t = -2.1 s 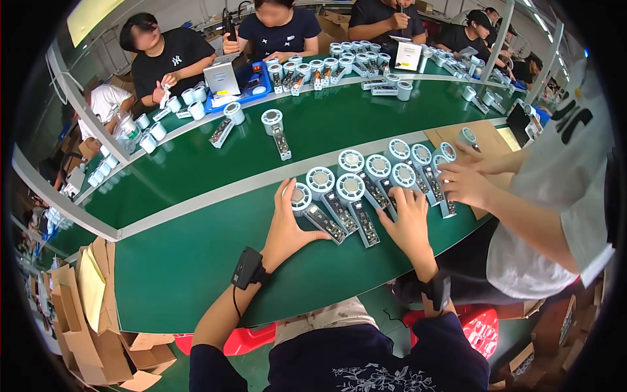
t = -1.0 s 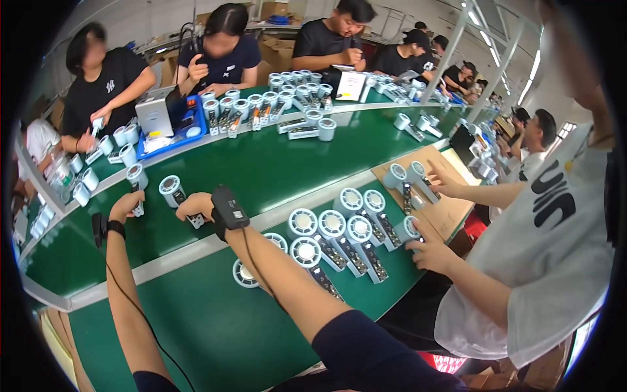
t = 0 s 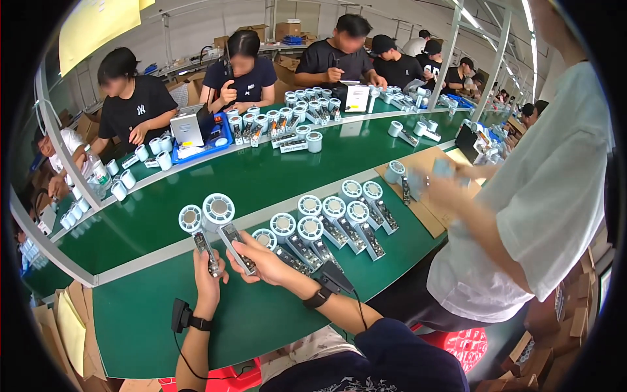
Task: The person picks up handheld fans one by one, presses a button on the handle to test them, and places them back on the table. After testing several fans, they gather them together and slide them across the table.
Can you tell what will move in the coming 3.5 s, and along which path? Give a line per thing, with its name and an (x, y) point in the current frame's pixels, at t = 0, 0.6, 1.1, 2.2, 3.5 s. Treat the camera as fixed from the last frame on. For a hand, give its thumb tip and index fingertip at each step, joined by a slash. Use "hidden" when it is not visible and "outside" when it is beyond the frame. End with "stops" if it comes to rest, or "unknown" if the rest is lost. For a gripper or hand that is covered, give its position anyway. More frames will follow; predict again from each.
light blue handheld fan: (198, 235) (186, 254) (193, 251) (190, 259) (192, 259)
light blue handheld fan: (227, 229) (226, 244) (229, 243) (225, 248) (220, 248)
left hand: (201, 252)/(208, 250) (207, 270)/(199, 253) (213, 270)/(207, 254) stops
right hand: (237, 242)/(228, 243) (237, 258)/(230, 245) (238, 258)/(231, 247) (237, 263)/(230, 254) (235, 259)/(228, 258)

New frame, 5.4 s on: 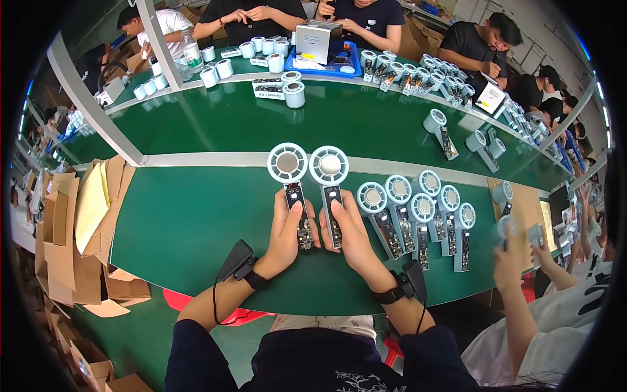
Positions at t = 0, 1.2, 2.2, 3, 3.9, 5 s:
light blue handheld fan: (293, 190) (322, 204) (343, 205) stops
light blue handheld fan: (331, 191) (397, 203) hidden hidden (476, 219) (476, 219)
light blue handheld fan: (440, 132) (440, 132) (440, 132) (254, 148) (255, 152) (316, 170)
light blue handheld fan: (481, 149) (481, 149) (481, 149) (481, 149) (396, 126) (349, 177)
left hand: (297, 203)/(300, 191) (304, 200)/(314, 195) (297, 171)/(305, 179) (280, 145)/(297, 146) (276, 150)/(281, 152) (312, 189)/(314, 178)
right hand: (337, 203)/(326, 195) (369, 212)/(362, 201) (432, 152)/(438, 159) (277, 152)/(293, 149) (390, 139)/(398, 142) (353, 197)/(343, 181)

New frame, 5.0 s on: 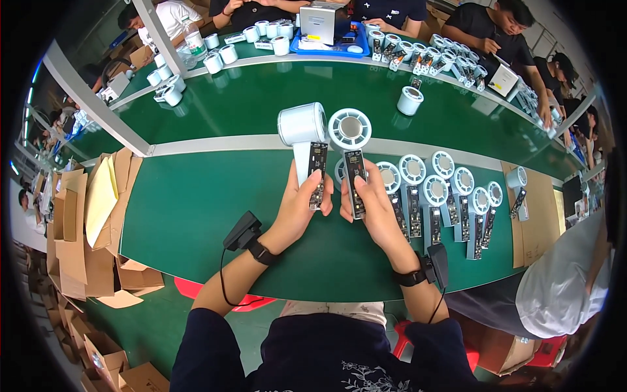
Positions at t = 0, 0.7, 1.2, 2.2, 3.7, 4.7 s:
right hand: (359, 179)/(349, 162) (355, 185)/(349, 162) (353, 186)/(347, 164) (352, 190)/(346, 165) (355, 187)/(351, 163) (354, 185)/(349, 165)

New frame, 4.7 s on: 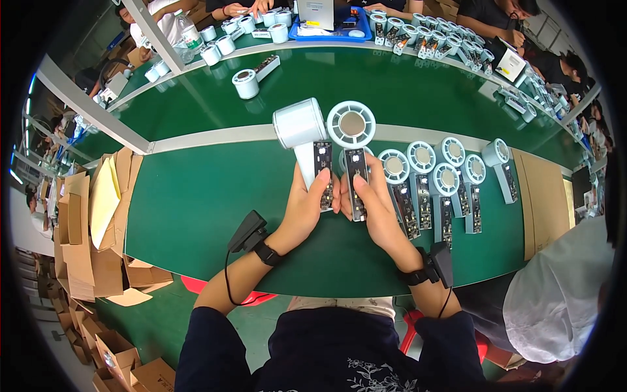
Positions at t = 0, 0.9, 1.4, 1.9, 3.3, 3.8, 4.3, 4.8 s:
light blue handheld fan: (309, 148) (296, 148) (299, 159) (315, 167) (327, 199) stops
light blue handheld fan: (354, 154) (346, 167) (372, 158) (480, 177) (494, 190) (488, 191) stops
light blue handheld fan: (254, 78) (254, 78) (254, 78) (254, 78) (177, 102) (192, 97) (273, 281) (274, 276)
left hand: (326, 172)/(326, 160) (311, 158)/(313, 161) (311, 163)/(311, 166) (318, 171)/(323, 177) (178, 108)/(158, 109) (183, 95)/(173, 92) (277, 305)/(297, 204) (193, 293)/(184, 288)
right hand: (359, 179)/(353, 157) (348, 183)/(341, 176) (373, 174)/(364, 163) (475, 190)/(468, 182) (510, 205)/(498, 202) (514, 215)/(505, 213) (329, 275)/(310, 244) (310, 265)/(289, 265)

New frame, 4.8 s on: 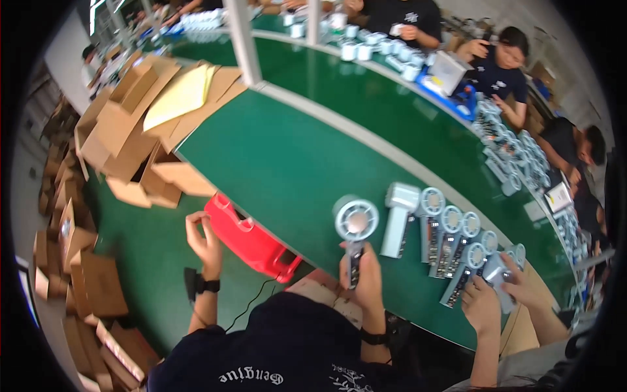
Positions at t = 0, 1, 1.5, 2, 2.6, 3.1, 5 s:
light blue handheld fan: (356, 238) (329, 235) (314, 225) (317, 220) (319, 232) (395, 234) (473, 190)
left hand: (222, 222)/(217, 212) (254, 213)/(242, 201) (257, 243)/(244, 218) (257, 248)/(251, 225) (251, 255)/(249, 237) (300, 271)/(314, 276) unknown
right hand: (365, 251)/(340, 246) (346, 254)/(340, 248) (360, 251)/(346, 243) (363, 251)/(347, 242) (367, 249)/(351, 239) (385, 250)/(377, 234) (440, 211)/(433, 200)

